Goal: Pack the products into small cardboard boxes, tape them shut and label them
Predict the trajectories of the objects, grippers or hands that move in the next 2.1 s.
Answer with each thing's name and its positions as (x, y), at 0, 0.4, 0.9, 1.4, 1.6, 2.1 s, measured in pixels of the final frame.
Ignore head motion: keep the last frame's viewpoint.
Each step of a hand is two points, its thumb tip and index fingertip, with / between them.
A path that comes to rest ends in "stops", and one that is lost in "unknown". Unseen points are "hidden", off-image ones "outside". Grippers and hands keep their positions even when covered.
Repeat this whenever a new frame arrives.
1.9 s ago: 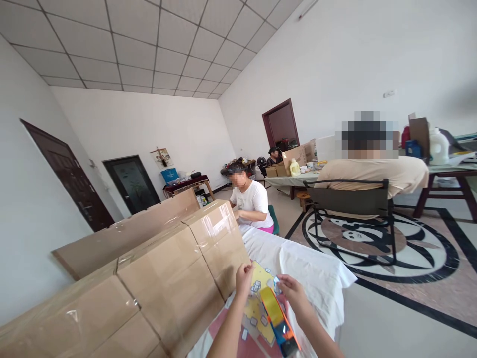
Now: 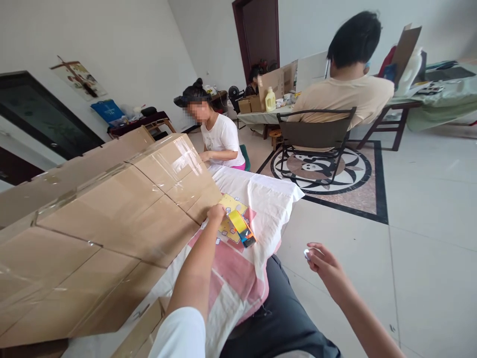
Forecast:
small taped cardboard box: (145, 333) (145, 333) (145, 333) (135, 357) stops
small white label: (306, 254) (277, 243) (190, 288) (174, 309) (173, 308) (178, 311)
left hand: (229, 209)/(225, 210) (219, 206)/(215, 206) outside outside stops
right hand: (307, 250)/(307, 247) (277, 244)/(276, 239) (191, 287)/(196, 284) (179, 310)/(185, 301) (177, 311)/(183, 302) (195, 335)/(184, 318)

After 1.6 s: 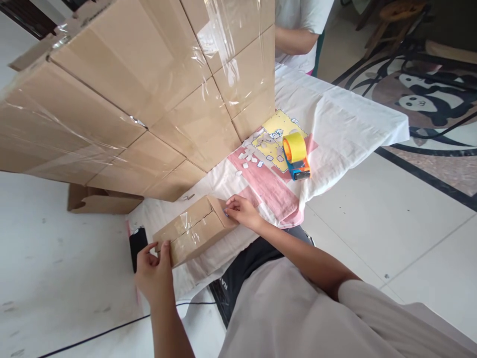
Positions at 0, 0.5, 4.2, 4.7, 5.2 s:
small taped cardboard box: (194, 231) (194, 230) (245, 115) stops
small cardboard box with flaps: (101, 200) (101, 200) (87, 189) (90, 194) (81, 246)
blue snack packet: hidden hidden (107, 199) (109, 195) (133, 227)
small white label: (225, 211) (227, 216) (292, 109) stops
left hand: (167, 242)/(159, 245) (168, 241)/(159, 244) (95, 195)/(85, 193) (98, 208)/(101, 208) (84, 267)/(90, 263)
right hand: (223, 211)/(227, 206) (236, 231)/(226, 216) (127, 220)/(120, 215) (100, 210)/(106, 204) (137, 217)/(140, 208)

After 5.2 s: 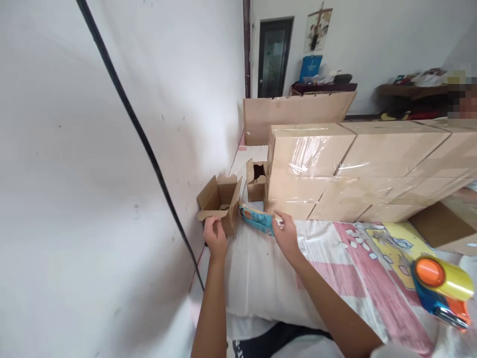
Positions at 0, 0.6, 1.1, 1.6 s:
small cardboard box with flaps: (220, 203) (221, 232) (285, 263) (301, 274)
blue snack packet: (258, 220) (272, 224) (327, 196) (288, 280)
left hand: (218, 219)/(218, 218) (218, 276)/(214, 277) (245, 295)/(243, 298) (255, 298)/(254, 296)
right hand: (272, 217)/(271, 212) (272, 221)/(267, 216) (326, 204)/(320, 189) (302, 271)/(284, 265)

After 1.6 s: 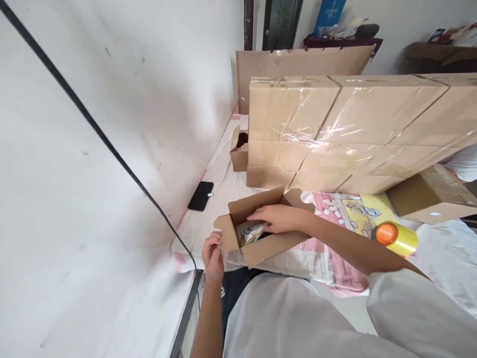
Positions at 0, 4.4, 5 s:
small cardboard box with flaps: (265, 229) (300, 227) (300, 227)
tape dispenser with yellow roll: (395, 240) (381, 245) (389, 254)
right hand: (265, 226)/(250, 221) (380, 232)/(388, 227) (405, 246)/(397, 239)

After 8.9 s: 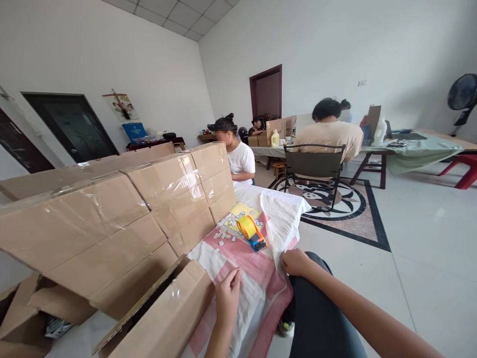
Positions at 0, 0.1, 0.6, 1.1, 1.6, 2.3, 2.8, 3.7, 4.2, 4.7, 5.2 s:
small cardboard box with flaps: (160, 314) (160, 314) (160, 314) (160, 314) (160, 314) (160, 314) (160, 314) (174, 305) (169, 313) (178, 313) (197, 300)
strip of clear tape: (257, 268) (257, 267) (243, 268) (233, 271) (220, 300) (204, 354) (197, 327) (168, 296) (166, 299) (193, 289) (193, 289)
left hand: (240, 272)/(242, 270) (239, 272)/(241, 269) (238, 272)/(236, 275) (227, 276)/(226, 278) (212, 296)/(213, 299) outside outside (168, 322)/(155, 292) (178, 303)/(177, 285) (174, 323)/(181, 304) (200, 309)/(204, 288)
right hand: (287, 268)/(287, 267) (282, 264)/(284, 267) (249, 276)/(248, 268) (233, 277)/(235, 280) (231, 296)/(229, 297) (194, 347)/outside (177, 330)/(186, 328) (166, 271)/(166, 273) (171, 274)/(172, 268) (222, 316)/(213, 261) (249, 258)/(239, 245)

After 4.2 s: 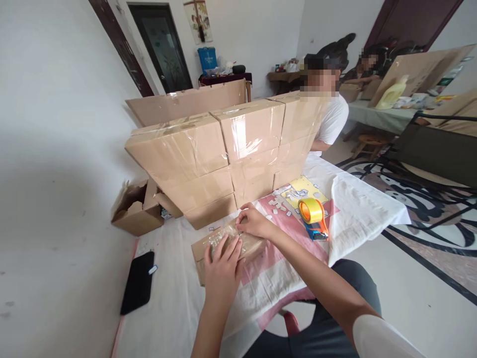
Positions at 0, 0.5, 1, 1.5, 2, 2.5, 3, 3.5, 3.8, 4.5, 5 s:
small cardboard box with flaps: (227, 247) (239, 249) (258, 247) stops
strip of clear tape: (226, 236) (246, 240) stops
small white label: hidden hidden hidden hidden hidden hidden (321, 191) (326, 189) (337, 187) (311, 248) (301, 253)
left hand: (241, 254)/(242, 241) (238, 267)/(245, 259) (255, 266)/(265, 257) (258, 266)/(263, 257) stops
right hand: (236, 226)/(237, 222) (277, 288)/(271, 232) (315, 254)/(304, 233) (304, 189)/(305, 188) (318, 190)/(312, 189) (314, 196)/(312, 195) (320, 191)/(320, 192) (327, 186)/(329, 188) (338, 186)/(337, 189) (308, 249)/(305, 248) (303, 252)/(298, 247)

